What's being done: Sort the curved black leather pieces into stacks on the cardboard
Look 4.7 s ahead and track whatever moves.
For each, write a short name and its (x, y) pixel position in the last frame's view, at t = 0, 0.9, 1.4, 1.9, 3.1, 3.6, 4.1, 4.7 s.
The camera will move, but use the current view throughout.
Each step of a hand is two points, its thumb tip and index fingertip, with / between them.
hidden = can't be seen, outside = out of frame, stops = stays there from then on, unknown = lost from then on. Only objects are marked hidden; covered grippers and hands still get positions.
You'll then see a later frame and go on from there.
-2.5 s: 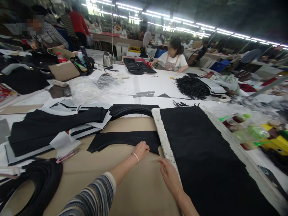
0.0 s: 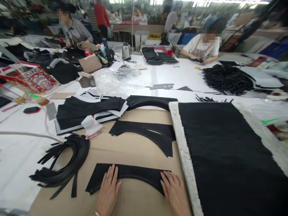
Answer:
curved black leather piece: (130, 172) (118, 171) (118, 171) (118, 171) hidden hidden hidden hidden
curved black leather piece: (142, 131) (138, 140) (143, 156) (142, 168) (133, 174) (134, 175) (132, 173) (134, 174)
left hand: (118, 182)/(117, 169) (148, 146)/(149, 147) (139, 153)/(144, 153) (97, 162)/(93, 161) (94, 183)/(91, 185) (92, 183)/(90, 186) (92, 184)/(91, 184) (113, 182)/(119, 173)
right hand: (163, 181)/(161, 171) (156, 162)/(152, 155) (165, 175)/(162, 172) unknown

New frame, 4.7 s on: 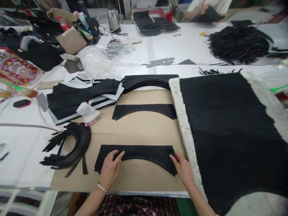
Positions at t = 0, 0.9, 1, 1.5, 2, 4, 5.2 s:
curved black leather piece: (145, 108) (145, 108) (145, 108) (145, 108) (144, 106) (136, 154) (138, 154)
left hand: (118, 161)/(122, 153) (120, 163)/(124, 156) (118, 162)/(122, 155) (103, 154)/(104, 149) (114, 151)/(115, 146) (100, 164)/(97, 163) (100, 162)/(98, 164)
right hand: (171, 155)/(173, 160) (171, 156)/(175, 152) (165, 159)/(167, 153) (167, 147)/(166, 144) (164, 112)/(162, 110) (169, 167)/(170, 164) (170, 162)/(173, 161)

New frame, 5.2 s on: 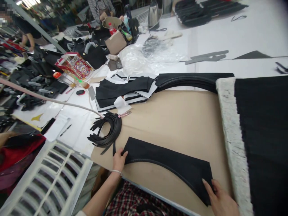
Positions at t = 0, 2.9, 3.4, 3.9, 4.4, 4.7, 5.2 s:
curved black leather piece: (166, 158) outside outside outside outside outside outside
left hand: (128, 152)/(126, 153) outside outside unknown

